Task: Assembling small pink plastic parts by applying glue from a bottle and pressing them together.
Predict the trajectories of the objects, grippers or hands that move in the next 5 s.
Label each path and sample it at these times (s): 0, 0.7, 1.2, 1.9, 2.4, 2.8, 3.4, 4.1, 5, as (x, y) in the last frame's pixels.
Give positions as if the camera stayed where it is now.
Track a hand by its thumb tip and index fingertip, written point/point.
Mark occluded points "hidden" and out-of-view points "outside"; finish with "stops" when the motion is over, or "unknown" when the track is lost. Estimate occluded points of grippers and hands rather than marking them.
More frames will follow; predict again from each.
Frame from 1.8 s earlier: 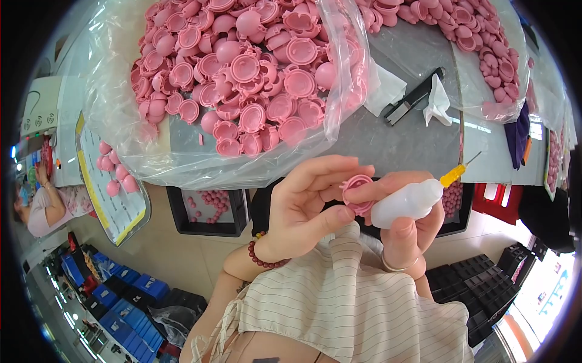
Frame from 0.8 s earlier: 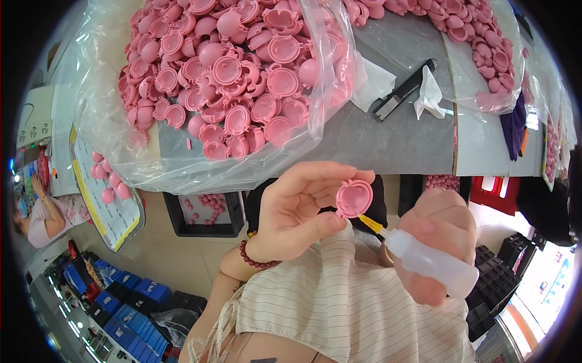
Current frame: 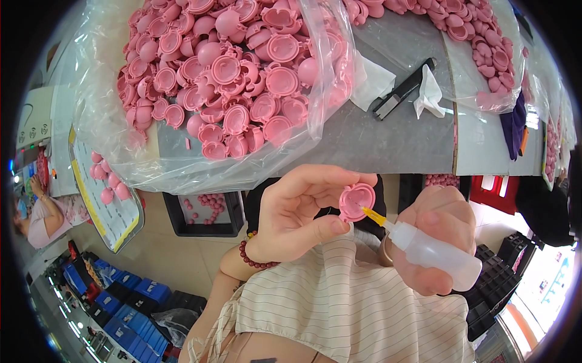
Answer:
translucent glue bottle with yellow nozzle: (435, 254) (438, 250) (489, 225) (503, 135) stops
pink plastic half-shell: (357, 201) (355, 200) (355, 191) (342, 201) (345, 223) (348, 231) (357, 205) (370, 185) (344, 195)
pink plastic dome with tabs: hidden hidden hidden hidden hidden (478, 54) (419, 134) (376, 190) (349, 200)
left hand: (346, 229)/(350, 173) (350, 233)/(347, 183) (345, 215)/(351, 180) (302, 214)/(337, 164) (315, 236)/(328, 176) (311, 247)/(335, 189) (336, 232)/(346, 175) (359, 212)/(366, 170) (363, 230)/(357, 175)
right hand: (424, 313)/(425, 219) (421, 306)/(432, 222) (496, 261)/(508, 195) (511, 133)/(527, 138) (465, 64)/(465, 39) (461, 53)/(470, 46) (431, 149)/(431, 131) (369, 196)/(383, 184) (504, 132)/(520, 136)

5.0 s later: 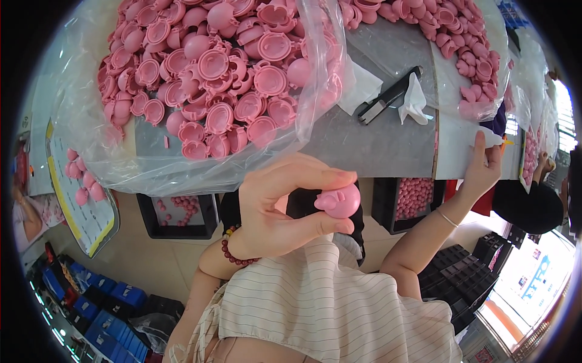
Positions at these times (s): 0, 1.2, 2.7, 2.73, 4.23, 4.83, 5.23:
translucent glue bottle with yellow nozzle: (485, 138) (418, 154) (453, 191) (457, 204) (428, 243) (414, 259) (482, 141)
pink plastic half-shell: (338, 200) (69, 179) stops
pink plastic half-shell: (154, 112) (154, 112) (346, 207) (346, 205) (342, 203) (334, 194) (328, 195)
pink plastic dome with tabs: (343, 204) (70, 181) (66, 177) stops
left hand: (348, 233)/(343, 178) (78, 169)/(68, 165) (333, 230)/(348, 181) (335, 230)/(348, 179) (330, 227)/(337, 179) (327, 221)/(322, 174) (326, 219)/(316, 172)
right hand: (483, 138)/(499, 142) (434, 159)/(408, 127) (444, 181)/(453, 149) (458, 207)/(460, 156) (420, 294)/(426, 213) (410, 305)/(410, 237) (481, 142)/(494, 140)

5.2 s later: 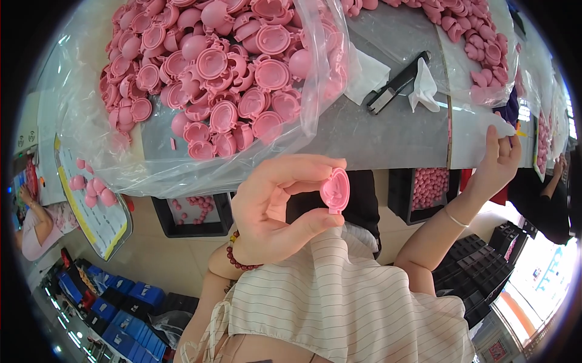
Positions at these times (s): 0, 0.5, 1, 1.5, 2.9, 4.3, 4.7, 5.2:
pink plastic half-shell: (336, 191) (316, 189) (299, 201) (340, 195) (346, 213) (369, 225) (345, 222) (90, 191)
pink plastic dome with tabs: hidden hidden (404, 64) (400, 177) (351, 219) (370, 226) (346, 223) (90, 192)
left hand: (335, 215)/(321, 168) (321, 204)/(318, 202) (303, 220)/(283, 203) (336, 222)/(327, 171) (346, 238)/(348, 194) (337, 241)/(373, 218) (332, 265)/(351, 207) (96, 174)/(88, 165)
right hand: (494, 129)/(507, 127) (438, 54)/(439, 27) (410, 86)/(397, 58) (391, 191)/(398, 153) (341, 259)/(369, 173) (344, 263)/(371, 198) (341, 239)/(362, 191) (431, 187)/(431, 160)

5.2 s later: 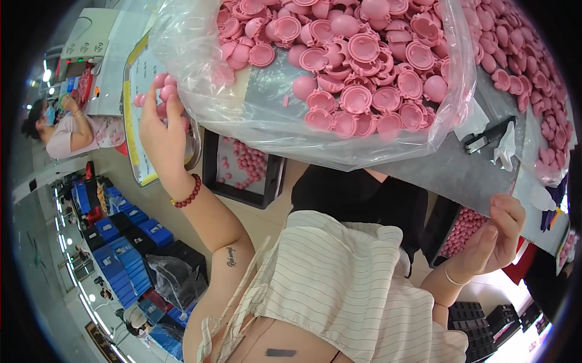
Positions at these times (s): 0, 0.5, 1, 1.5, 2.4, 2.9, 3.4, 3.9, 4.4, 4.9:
translucent glue bottle with yellow nozzle: (540, 198) (540, 198) (551, 208) (528, 245) (502, 275) (514, 262) (519, 257) (518, 259) (516, 258) (503, 269)
pink plastic half-shell: (304, 87) (305, 84) (306, 80) (432, 215) (443, 224) (443, 227) (440, 229) (441, 226) (438, 219) (438, 218)
left hand: (179, 96)/(171, 85) (299, 93)/(313, 68) (297, 90)/(297, 68) (407, 224)/(433, 181) (434, 249)/(444, 196) (432, 253)/(446, 199) (425, 245)/(449, 203) (432, 251)/(443, 200) (429, 247)/(436, 191) (429, 246)/(435, 189)
right hand: (492, 230)/(497, 209) (542, 251)/(545, 245) (548, 202)/(547, 201) (509, 280)/(531, 236) (459, 337)/(483, 256) (473, 336)/(498, 250) (480, 333)/(506, 248) (472, 328)/(502, 256) (481, 333)/(499, 256) (466, 339)/(483, 259)

